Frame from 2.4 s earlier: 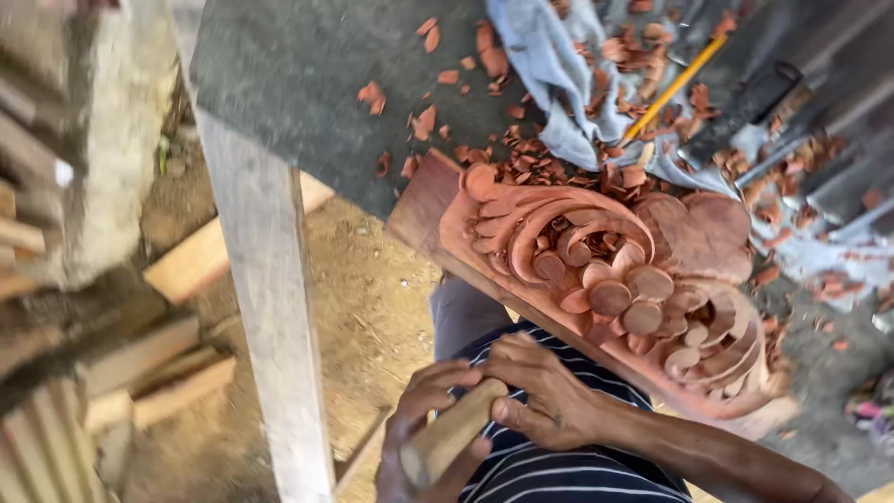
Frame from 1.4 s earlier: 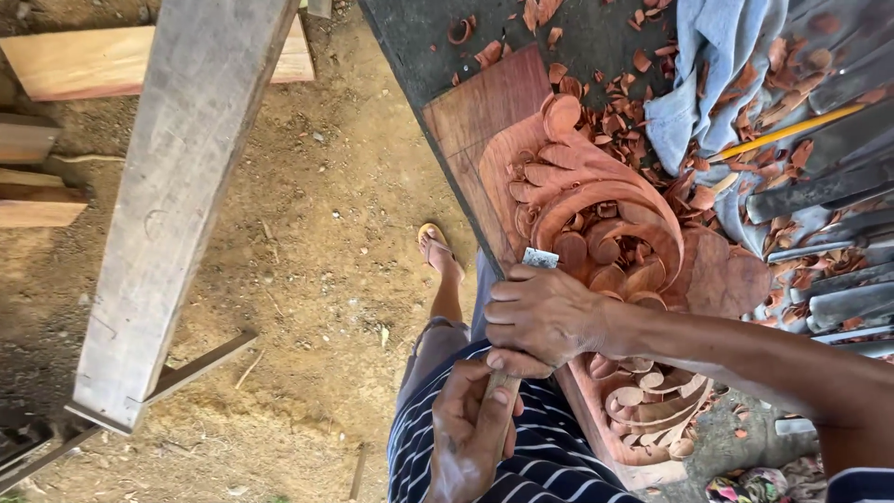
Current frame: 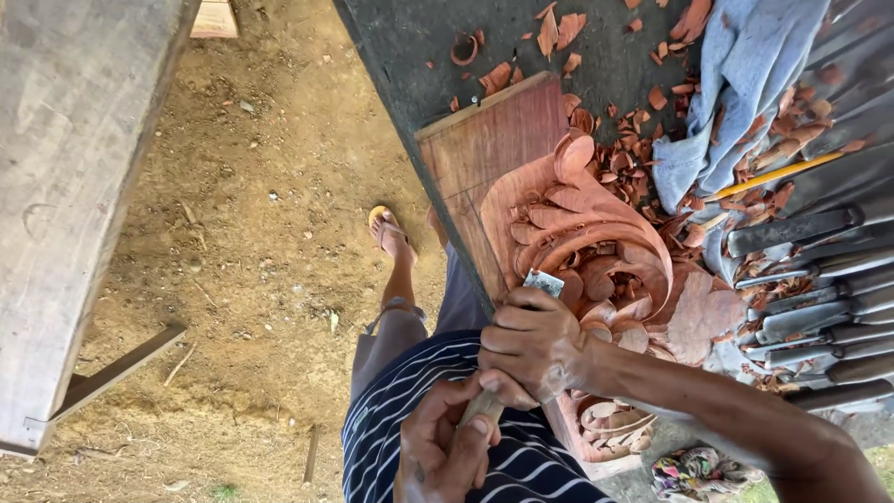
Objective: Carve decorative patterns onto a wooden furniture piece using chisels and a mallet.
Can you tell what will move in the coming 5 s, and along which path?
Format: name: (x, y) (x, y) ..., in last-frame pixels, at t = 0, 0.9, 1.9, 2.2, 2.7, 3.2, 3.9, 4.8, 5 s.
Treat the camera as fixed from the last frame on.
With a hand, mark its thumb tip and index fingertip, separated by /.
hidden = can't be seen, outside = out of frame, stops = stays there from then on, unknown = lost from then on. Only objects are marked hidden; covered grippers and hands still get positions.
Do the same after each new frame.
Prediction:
wide chisel with light wooden handle: (506, 370) (498, 363) (492, 353) (497, 338) (474, 345) (492, 343) (508, 308) (498, 314) (509, 310)
left hand: (480, 421)/(489, 388) (467, 421)/(473, 394) (450, 409)/(459, 383) (453, 382)/(464, 362) (384, 415)/(396, 373) (467, 388)/(467, 342) (477, 359)/(482, 319) (433, 369)/(389, 384) (415, 380)/(372, 398)
right hand: (483, 372)/(497, 364) (494, 430)/(490, 344) (475, 391)/(483, 332) (493, 352)/(480, 312) (483, 352)/(483, 309) (500, 351)/(491, 310) (497, 338)/(498, 298) (493, 340)/(505, 282) (504, 341)/(514, 292)

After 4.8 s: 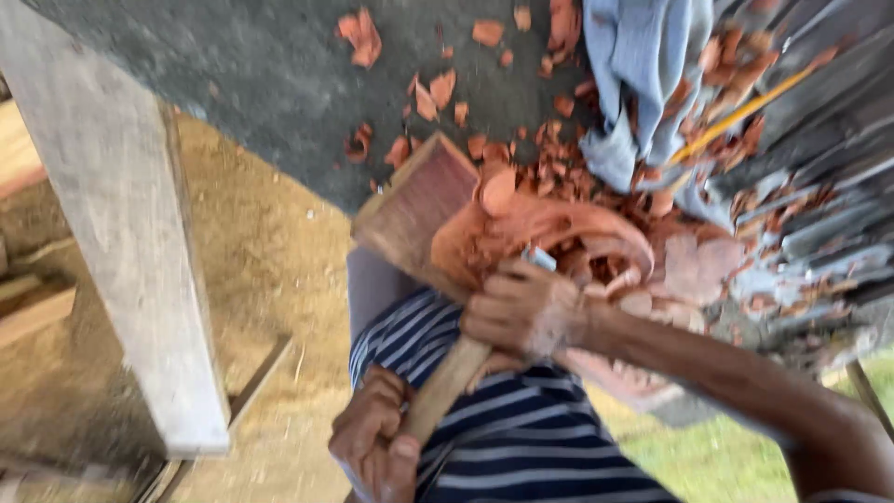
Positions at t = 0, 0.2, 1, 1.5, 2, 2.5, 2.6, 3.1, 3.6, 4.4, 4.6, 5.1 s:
wide chisel with light wooden handle: (472, 349) (485, 338) (475, 340) (478, 337) (502, 307) (484, 325) (486, 325) (499, 315) (478, 389) (493, 303) (492, 296) (459, 371)
left hand: (413, 432)/(400, 428) (408, 433)/(393, 438) (460, 395)/(459, 356) (457, 398)/(460, 359) (465, 361)/(473, 328) (462, 386)/(465, 346) (459, 380)/(463, 342) (458, 369)/(477, 325) (444, 442)/(448, 386) (467, 353)/(470, 311) (463, 341)/(468, 303) (426, 401)/(446, 359)
right hand: (476, 370)/(476, 314) (488, 364)/(487, 320) (477, 366)/(474, 325) (477, 355)/(477, 316) (486, 344)/(490, 299) (485, 354)/(478, 308) (484, 354)/(478, 303) (472, 333)/(500, 286) (461, 420)/(476, 374) (468, 349)/(495, 295) (462, 340)/(489, 288) (411, 392)/(453, 350)

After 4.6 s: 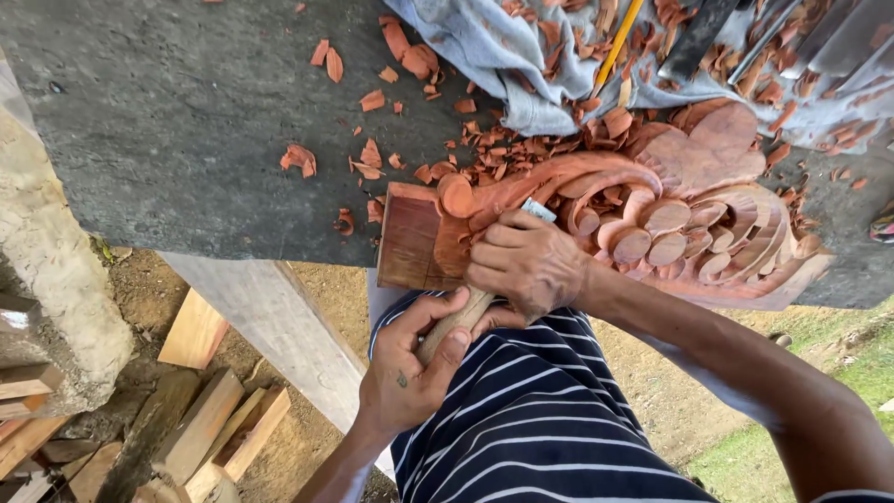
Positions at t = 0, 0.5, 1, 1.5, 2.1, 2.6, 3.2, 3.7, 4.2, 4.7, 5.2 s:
wide chisel with light wooden handle: (483, 286) (491, 355) (538, 397) (618, 367) outside outside outside hidden hidden hidden hidden
flat chisel with dark wooden handle: hidden hidden hidden hidden outside outside (738, 216) (489, 386) (498, 371) (501, 371) (498, 349)
left hand: (463, 334)/(464, 301) (457, 389)/(471, 350) (534, 303)/(532, 246) (550, 336)/(540, 323) (411, 323)/(418, 299) (406, 212)/(421, 177) (461, 313)/(442, 232) (515, 469)/(511, 416) (526, 430)/(533, 382) (531, 430)/(540, 376) (572, 418)/(544, 426)
right hand: (481, 329)/(483, 280) (469, 384)/(487, 339) (521, 419)/(543, 383) (612, 396)/(626, 351) outside outside (710, 183)/(726, 156) (484, 425)/(479, 376) (497, 384)/(481, 357) (501, 382)/(486, 356) (502, 391)/(515, 370)

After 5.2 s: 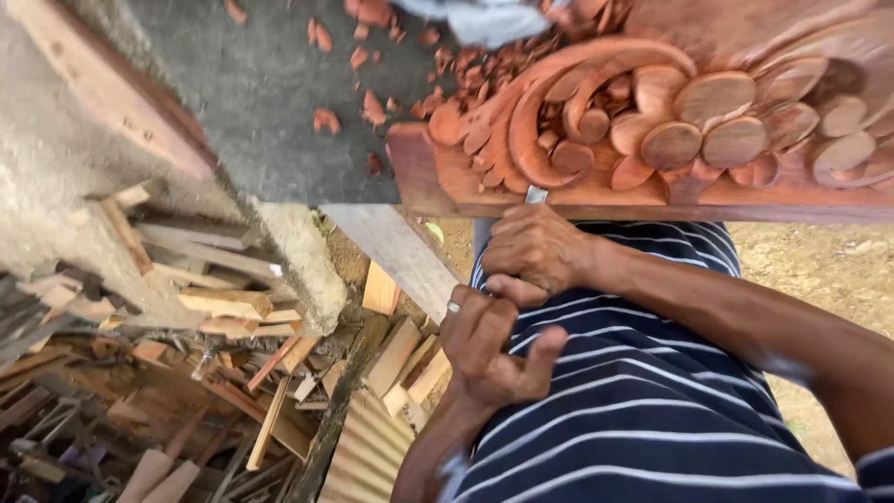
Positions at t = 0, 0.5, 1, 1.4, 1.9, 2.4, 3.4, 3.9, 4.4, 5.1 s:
flat chisel with dark wooden handle: (514, 272) (596, 322) (478, 272) (500, 282) (489, 271) (496, 274) (683, 164) (654, 127) (638, 127) (606, 225)
claw hammer: outside outside outside outside outside outside outside outside (273, 163) (464, 282)
left hand: (535, 322)/(513, 330) (544, 398)/(552, 337) (470, 330)/(474, 281) (501, 331)/(503, 281) (488, 328)/(486, 285) (504, 314)/(482, 292) outside (154, 7)/outside (276, 186)/(257, 158) (485, 327)/(461, 238)
right hand: (492, 303)/(513, 287) (569, 315)/(570, 288) (451, 272)/(453, 258) (480, 271)/(486, 269) (473, 283)/(473, 261) (487, 287)/(497, 277) (574, 202)/(582, 185) (550, 191)/(569, 186) (541, 197)/(555, 193) (531, 277)/(535, 245)

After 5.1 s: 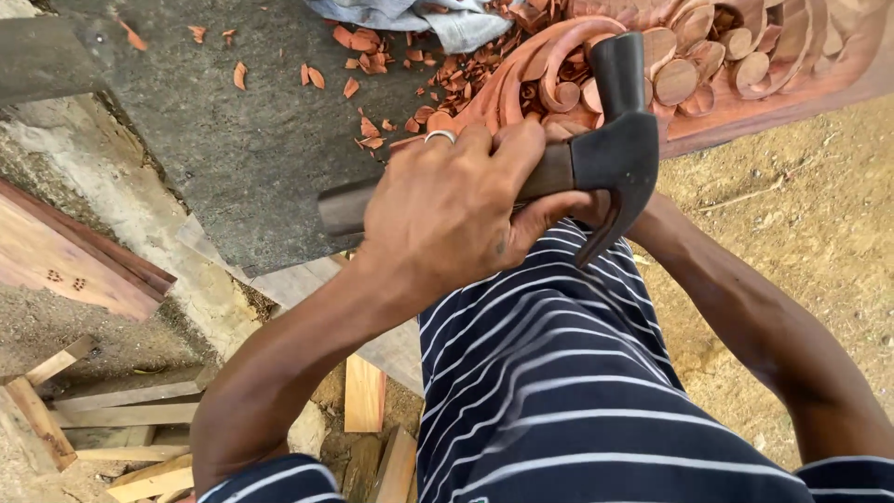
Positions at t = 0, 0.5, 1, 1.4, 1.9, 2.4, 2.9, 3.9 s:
flat chisel with dark wooden handle: (594, 207) (670, 115) (625, 143) (620, 224) (679, 153) (527, 196) (687, 108) (708, 130)
claw hammer: (548, 168) (483, 145) (496, 140) (573, 169) (236, 158) (237, 157) (237, 152) (240, 145)
left hand: (580, 204)/(526, 144) (510, 173)/(451, 163) (529, 175)/(468, 153) (598, 206)/(545, 147) (265, 151)/(240, 180) (266, 140)/(231, 168) (267, 144)/(227, 159) (270, 141)/(226, 139)
right hand: (561, 239)/(554, 210) (584, 163)/(589, 159) (573, 178)/(559, 159) (571, 191)/(565, 172) (635, 199)/(631, 197) (553, 185)/(536, 171) (621, 131)/(616, 123) (629, 145)/(632, 135)

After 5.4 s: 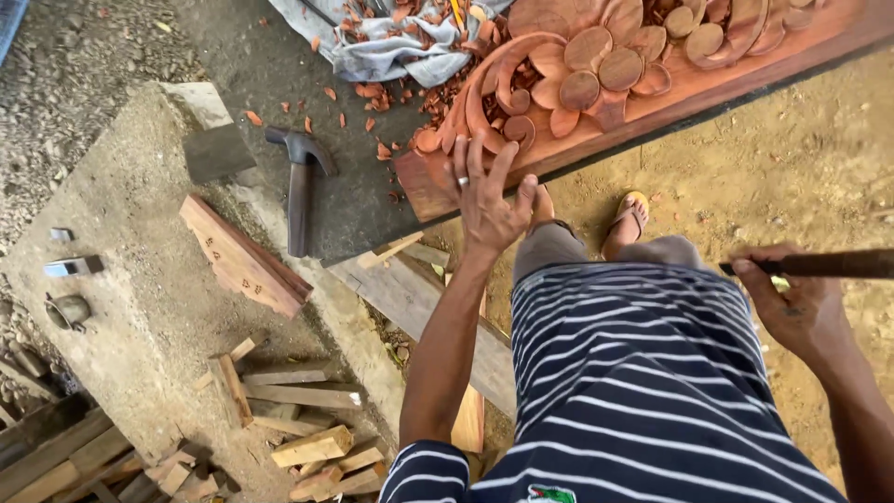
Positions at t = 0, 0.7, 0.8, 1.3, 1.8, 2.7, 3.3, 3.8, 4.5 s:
flat chisel with dark wooden handle: (817, 264) (673, 183) (683, 172) (762, 25) outside outside hidden hidden hidden
gouge with brown wooden handle: hidden hidden hidden hidden hidden hidden hidden outside (421, 175)
left hand: (531, 177)/(511, 148) (477, 165)/(447, 112) (486, 179)/(463, 128) (463, 160)/(454, 148) (470, 154)/(447, 134) (536, 252)/(539, 252) (478, 302)/(488, 295) (329, 193)/(340, 190) (397, 192)/(410, 172)
right hand: (735, 267)/(735, 258) (617, 192)/(623, 185) (621, 189)/(625, 183) (689, 67)/(697, 64) outside outside unknown

